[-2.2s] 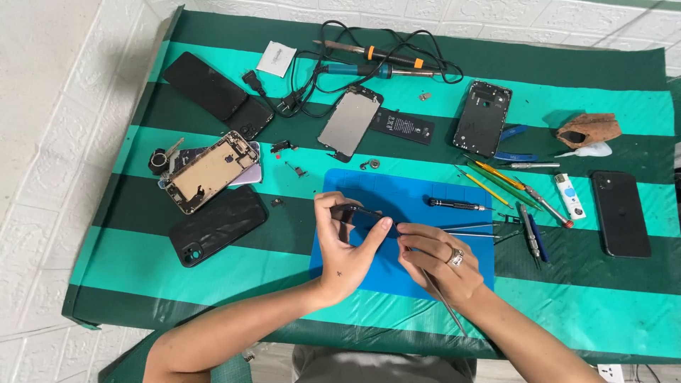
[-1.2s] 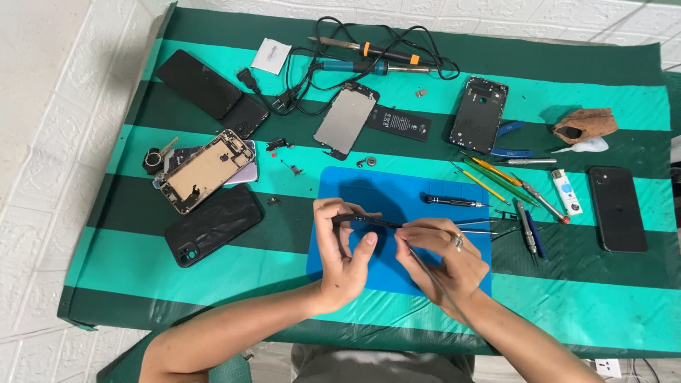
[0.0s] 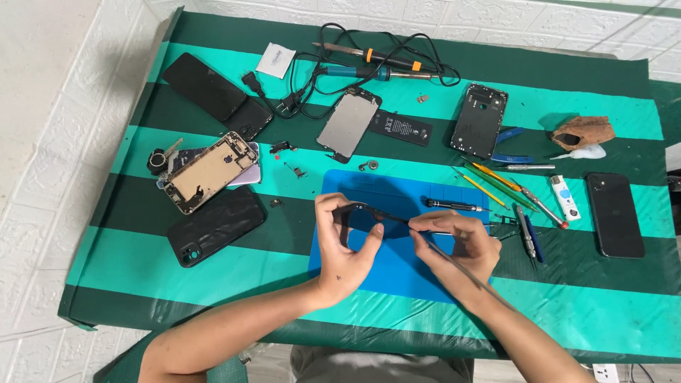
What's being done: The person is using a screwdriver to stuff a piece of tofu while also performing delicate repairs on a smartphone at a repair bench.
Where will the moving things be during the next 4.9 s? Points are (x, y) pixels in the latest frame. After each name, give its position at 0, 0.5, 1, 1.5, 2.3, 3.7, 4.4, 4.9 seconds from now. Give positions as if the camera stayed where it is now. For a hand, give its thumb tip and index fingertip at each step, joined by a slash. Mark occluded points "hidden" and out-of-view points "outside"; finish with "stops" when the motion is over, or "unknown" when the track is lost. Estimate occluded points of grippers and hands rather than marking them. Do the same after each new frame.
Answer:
dark blue smartphone: (385, 217) (367, 216) (376, 224) (388, 195) (411, 227) (408, 238) (402, 247) (406, 233)
thin metal pry tool: (460, 268) (495, 246) (527, 245) (565, 235) (513, 246) (489, 275) (525, 219) (487, 219)
left hand: (379, 222)/(352, 215) (390, 213)/(341, 183) (385, 232)/(368, 201) (379, 227)/(367, 171) (393, 237)/(407, 222) (402, 242)/(406, 237) (390, 254)/(396, 227) (390, 234)/(391, 229)
right hand: (409, 230)/(431, 226) (420, 221)/(442, 205) (437, 207)/(456, 215) (468, 200)/(487, 200) (445, 221)/(446, 227) (430, 256)/(429, 260) (499, 196)/(491, 193) (441, 268)/(441, 215)

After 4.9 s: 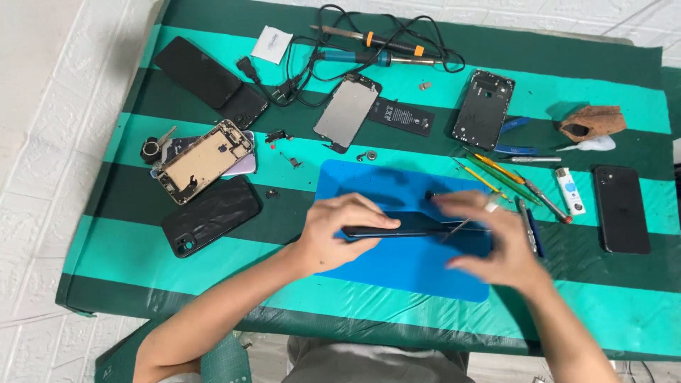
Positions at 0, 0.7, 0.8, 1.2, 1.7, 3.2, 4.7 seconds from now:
dark blue smartphone: (402, 229) (393, 244) (393, 244) (397, 243) (398, 244) (414, 197) (424, 210)
left hand: (386, 229)/(387, 224) (404, 250)/(400, 251) (406, 248)/(401, 255) (402, 248)/(399, 259) (398, 247)/(399, 260) (383, 196)/(370, 163) (417, 259)/(422, 196)
right hand: (437, 264)/(439, 210) (405, 227)/(406, 218) (404, 228)/(405, 219) (404, 226)/(402, 217) (406, 227)/(402, 217) (459, 203)/(436, 205) (413, 248)/(420, 196)

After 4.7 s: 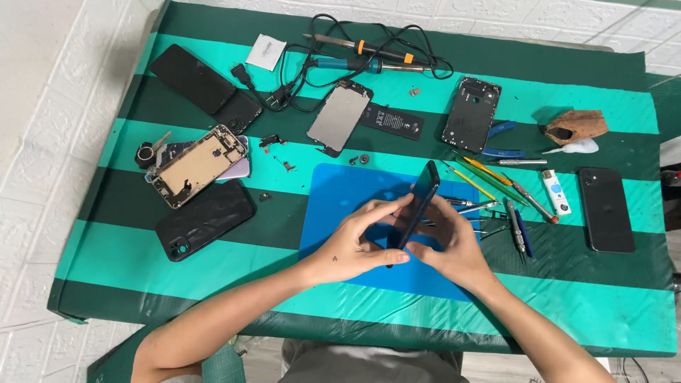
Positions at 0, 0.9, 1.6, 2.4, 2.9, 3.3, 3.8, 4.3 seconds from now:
dark blue smartphone: (414, 211) (414, 216) (415, 217) (385, 211) (375, 207) (378, 207) (379, 210) (394, 225)
left hand: (407, 258)/(412, 197) (411, 256)/(412, 195) (409, 256)/(416, 197) (393, 246)/(363, 164) (390, 232)/(351, 152) (392, 232)/(356, 152) (393, 238)/(367, 160) (399, 272)/(384, 187)
right hand: (404, 249)/(411, 197) (411, 255)/(402, 218) (411, 256)/(406, 225) (475, 184)/(465, 188) (530, 165)/(522, 162) (546, 179)/(533, 179) (532, 196)/(530, 193) (535, 195)/(536, 184)

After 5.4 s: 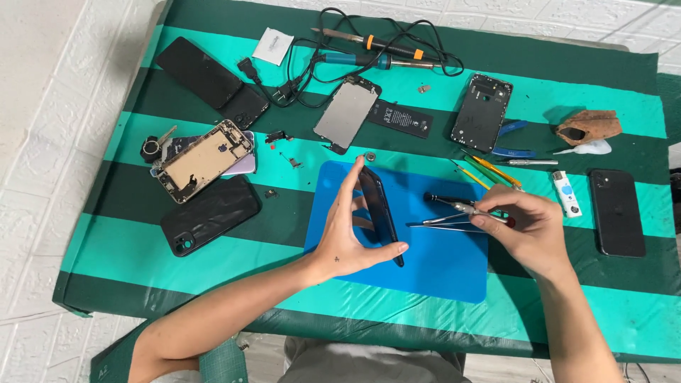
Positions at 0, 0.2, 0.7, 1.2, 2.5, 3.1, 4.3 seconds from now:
silver screwdriver with red cap: (479, 213) (493, 228) (481, 237) (476, 251) (472, 237) (468, 226) (467, 229)
left hand: (403, 246)/(359, 160) (401, 241)/(362, 167) (410, 241)/(373, 169) (412, 240)/(371, 169) (404, 236)/(375, 187) (405, 233)/(373, 177) (406, 237)/(369, 176)
right hand: (474, 220)/(478, 209) (468, 236)/(478, 221) (438, 237)/(465, 229) (420, 234)/(435, 241) (423, 229)/(438, 230) (432, 221)/(444, 222) (420, 227)/(437, 223)

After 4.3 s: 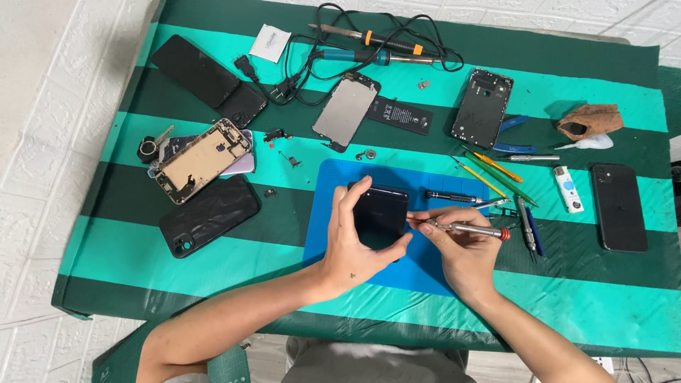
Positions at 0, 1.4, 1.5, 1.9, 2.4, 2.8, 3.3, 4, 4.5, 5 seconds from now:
dark blue smartphone: (381, 218) (386, 222) (368, 209) (381, 221) (392, 226) (396, 223) (401, 230) (399, 230) (397, 229) (394, 223)
silver screwdriver with red cap: (466, 228) (465, 230) (494, 227) (475, 237) (475, 235) (472, 236) (464, 231) stops
left hand: (404, 235)/(366, 175) (403, 245)/(380, 179) (389, 229)/(356, 165) (401, 239)/(372, 175) (400, 246)/(393, 190) (387, 238)/(405, 199) (389, 243)/(410, 206) (395, 247)/(404, 201) (399, 249)/(402, 194) (391, 240)/(395, 193)
right hand: (419, 226)/(436, 221) (416, 224)/(434, 230) (445, 214)/(462, 222) (423, 228)/(439, 226) (439, 229)/(422, 226) (418, 229)/(420, 228) (416, 235)/(416, 230) (422, 232)/(419, 230) (423, 234)/(425, 238) (415, 230)/(418, 230)

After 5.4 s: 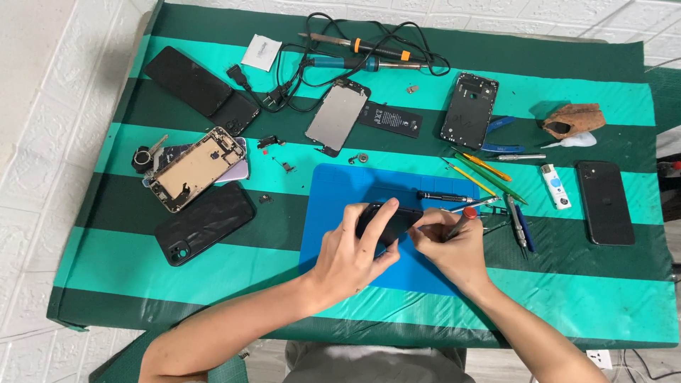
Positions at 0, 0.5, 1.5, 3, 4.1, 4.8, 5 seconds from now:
silver screwdriver with red cap: (455, 228) (445, 225) (440, 226) (441, 229) (444, 228) (437, 225) (434, 228)

